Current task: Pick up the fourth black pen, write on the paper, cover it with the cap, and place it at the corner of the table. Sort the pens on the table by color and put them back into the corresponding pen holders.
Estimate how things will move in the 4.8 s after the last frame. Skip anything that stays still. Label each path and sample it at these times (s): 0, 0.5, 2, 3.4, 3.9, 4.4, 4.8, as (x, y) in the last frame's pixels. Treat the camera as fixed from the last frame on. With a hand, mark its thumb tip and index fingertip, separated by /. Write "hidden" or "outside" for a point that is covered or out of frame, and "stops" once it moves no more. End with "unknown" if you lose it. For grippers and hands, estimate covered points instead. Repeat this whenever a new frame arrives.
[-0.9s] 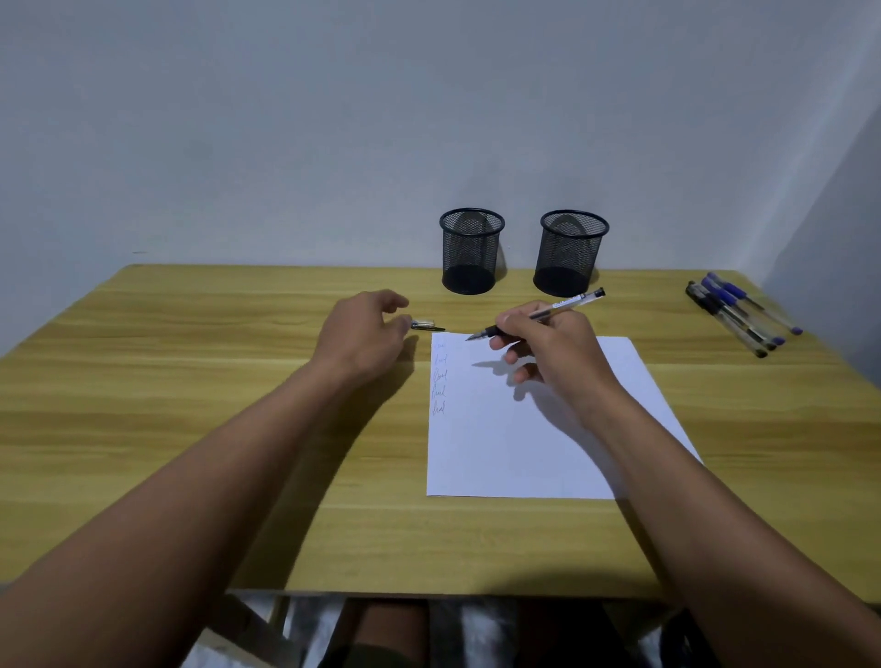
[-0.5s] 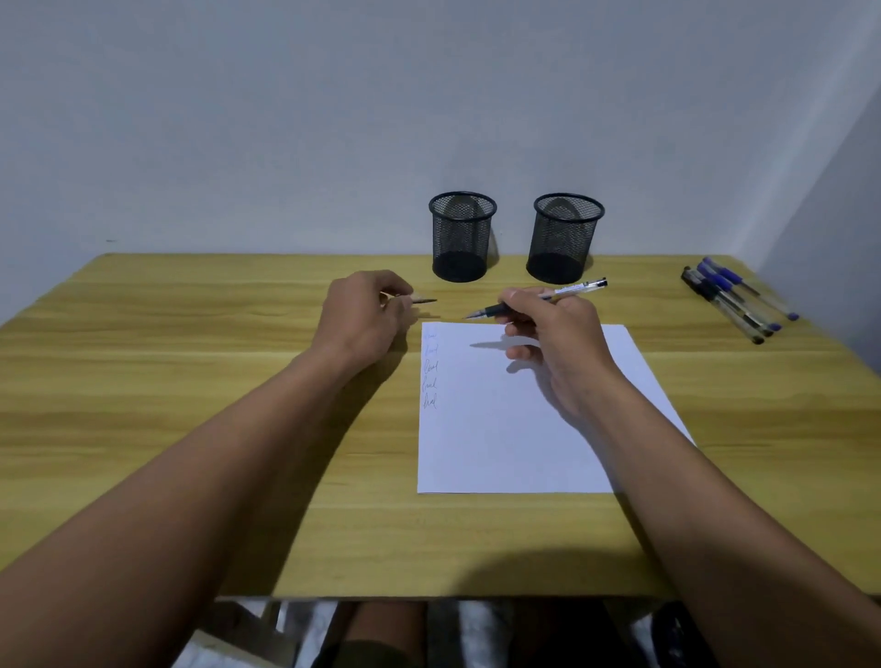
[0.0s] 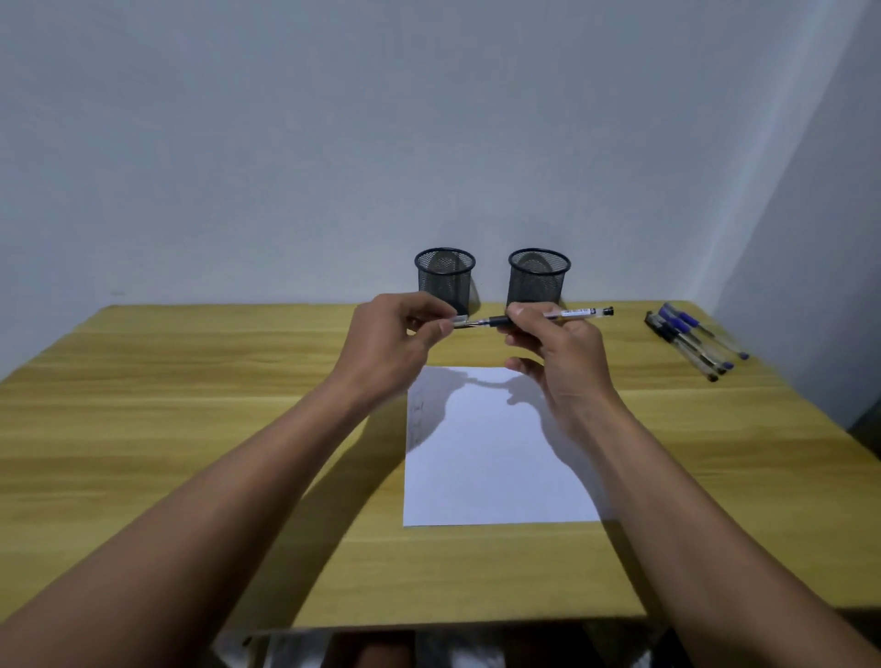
black pen: (541, 318) (557, 309) (530, 319) (649, 351) (660, 372) stops
pen cap: (458, 321) (473, 315) (487, 311) (642, 330) (644, 327) hidden hidden
left hand: (449, 320)/(455, 317) (461, 311)/(470, 312) (474, 304)/(488, 305) (649, 384)/(606, 367) (643, 372)/(610, 359) (690, 327)/(637, 318) (712, 336)/(650, 313)
right hand: (510, 308)/(508, 312) (528, 299)/(529, 303) (545, 323)/(540, 319) (667, 344)/(666, 355) (730, 326)/(720, 326) (711, 326)/(712, 311) (707, 331)/(705, 323)

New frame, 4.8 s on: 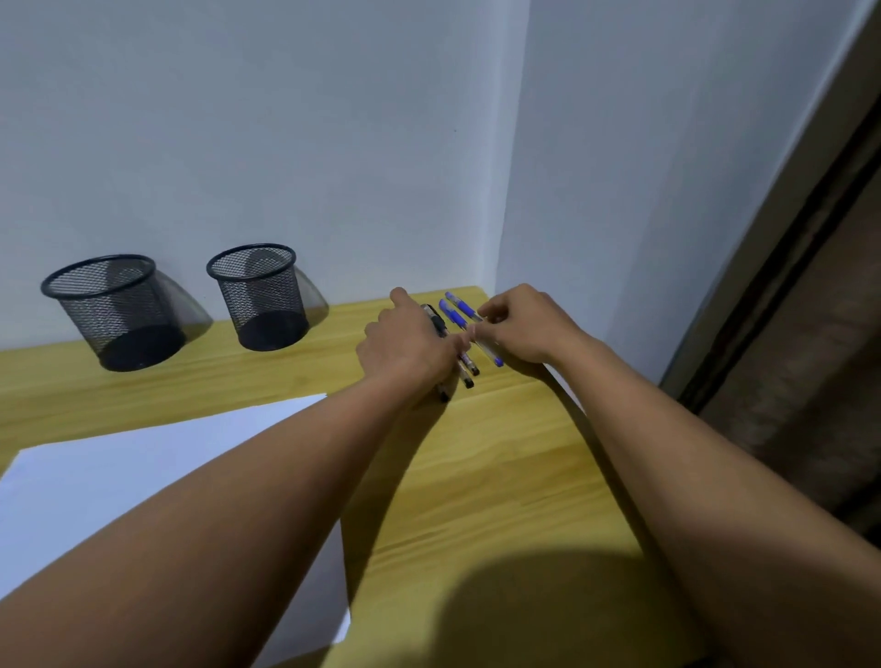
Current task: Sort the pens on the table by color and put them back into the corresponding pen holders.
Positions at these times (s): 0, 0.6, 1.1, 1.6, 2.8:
black pen: (438, 384) (388, 351) (398, 343) (418, 339) (100, 175)
bunch of black pens: (450, 347) (398, 342) (398, 335) (414, 334) (126, 159)
pair of blue pens: (475, 329) (494, 342) (486, 369) (468, 379) (297, 175)
left hand: (473, 331)/(410, 312) (415, 346)/(399, 322) (407, 347)/(407, 320) (415, 350)/(429, 320) (145, 164)/(109, 78)
right hand: (470, 325)/(477, 314) (500, 350)/(486, 320) (501, 369)/(477, 365) (464, 386)/(451, 375) (292, 181)/(288, 144)

